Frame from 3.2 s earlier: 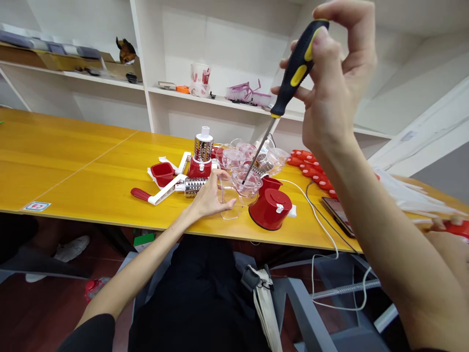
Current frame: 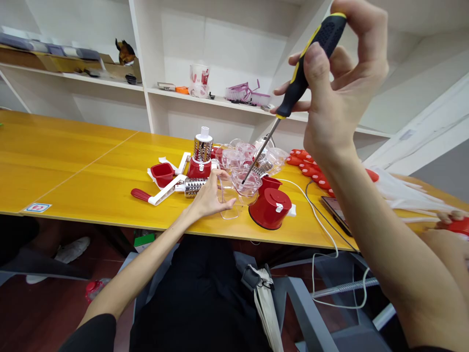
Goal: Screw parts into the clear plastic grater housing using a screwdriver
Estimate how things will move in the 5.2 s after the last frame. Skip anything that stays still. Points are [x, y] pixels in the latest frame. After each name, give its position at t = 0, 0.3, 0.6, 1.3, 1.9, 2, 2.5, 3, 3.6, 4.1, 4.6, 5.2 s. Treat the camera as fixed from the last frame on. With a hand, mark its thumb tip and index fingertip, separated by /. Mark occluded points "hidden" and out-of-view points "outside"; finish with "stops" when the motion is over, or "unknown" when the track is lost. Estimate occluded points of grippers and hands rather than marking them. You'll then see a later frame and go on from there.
black and yellow screwdriver: [289, 104] [322, 93] [324, 122] [309, 134] [310, 132] [308, 134] [311, 127] [326, 123] [313, 134] [313, 137] [333, 126] [332, 120]
left hand: [235, 200]/[227, 178] [235, 200]/[226, 178] [234, 200]/[226, 178] [234, 199]/[226, 177] [243, 191]/[239, 163] [249, 192]/[247, 166] [250, 193]/[250, 167] [249, 188]/[251, 168] stops
right hand: [308, 51]/[331, 16] [374, 35]/[398, 8] [366, 85]/[384, 73] [340, 103]/[351, 99] [339, 101]/[354, 94] [339, 100]/[353, 93] [343, 88]/[357, 81] [361, 83]/[379, 75] [349, 96]/[359, 94] [349, 100]/[357, 102] [373, 88]/[393, 78] [382, 79]/[422, 65]

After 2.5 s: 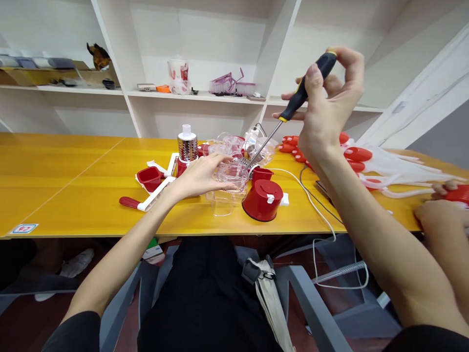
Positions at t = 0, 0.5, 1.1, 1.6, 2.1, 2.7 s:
black and yellow screwdriver: [289, 112] [302, 107] [292, 119] [292, 122] [307, 108] [303, 102]
right hand: [314, 66]/[329, 57] [330, 57]/[350, 46] [320, 73]/[333, 71] [322, 78]/[333, 79] [340, 61]/[364, 47] [346, 49]/[388, 28]

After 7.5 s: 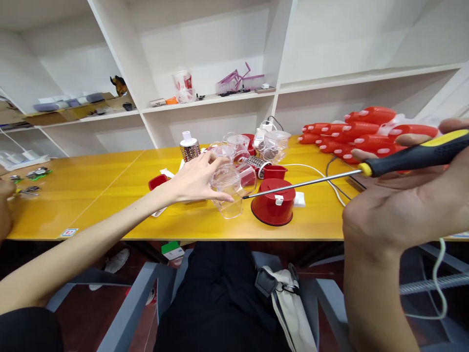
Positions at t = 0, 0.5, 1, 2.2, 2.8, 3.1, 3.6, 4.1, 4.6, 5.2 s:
black and yellow screwdriver: hidden hidden [292, 106] [299, 118] [296, 106] [297, 108] [297, 105] [298, 99] [301, 98] [304, 90]
clear plastic grater housing: [233, 188] [224, 186] [227, 194] [227, 194] [225, 196] [224, 195] [225, 195] [222, 195] stops
left hand: [231, 199]/[229, 160] [230, 199]/[230, 165] [239, 201]/[236, 171] [236, 199]/[232, 173] [232, 197]/[236, 174] [230, 196]/[235, 171] [230, 194]/[236, 173] [231, 193]/[237, 173] [232, 196]/[233, 176] [226, 191]/[232, 176]

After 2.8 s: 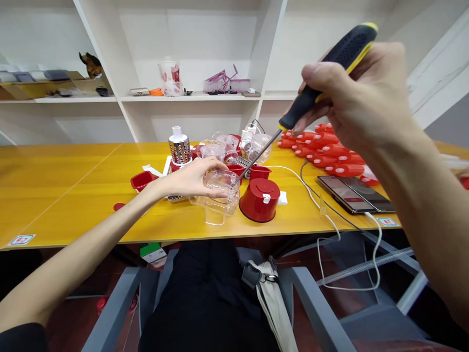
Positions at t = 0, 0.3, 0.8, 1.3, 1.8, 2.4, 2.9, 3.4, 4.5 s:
black and yellow screwdriver: [297, 112] [296, 115] [300, 112] [303, 106] [303, 106] [306, 100] [319, 101] [300, 89] [236, 97]
right hand: [304, 66]/[309, 89] [308, 73]/[311, 95] [312, 64]/[316, 89] [318, 55]/[318, 87] [322, 52]/[325, 80] [332, 44]/[332, 72] [374, 12]/[367, 65] outside/[355, 15] outside/[252, 50]

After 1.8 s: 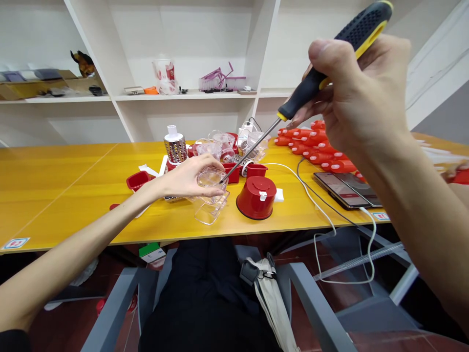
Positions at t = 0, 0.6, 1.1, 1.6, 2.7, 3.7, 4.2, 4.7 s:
black and yellow screwdriver: [295, 104] [298, 97] [310, 98] [291, 86] [227, 95] [228, 94] [226, 96] [224, 98]
right hand: [311, 48]/[315, 76] [321, 40]/[322, 68] [360, 8]/[356, 61] outside/[342, 10] outside/[242, 47] outside/[238, 49] unknown

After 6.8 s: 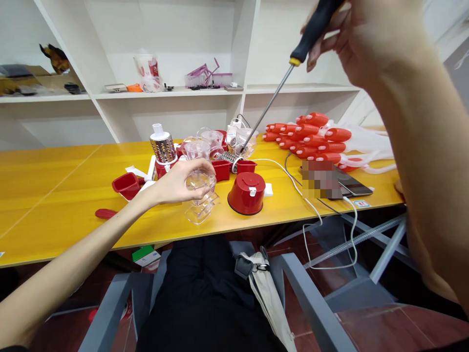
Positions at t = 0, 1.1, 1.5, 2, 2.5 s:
black and yellow screwdriver: [295, 62] [282, 127] [281, 131] [299, 135] [298, 151]
left hand: [207, 188]/[212, 177] [209, 183]/[210, 173] [209, 183]/[211, 173] [213, 181]/[212, 173] [217, 177]/[215, 171]
right hand: outside/[332, 1] [292, 100]/[291, 105] [292, 105]/[291, 108] [327, 111]/[320, 115] [336, 137]/[324, 138]

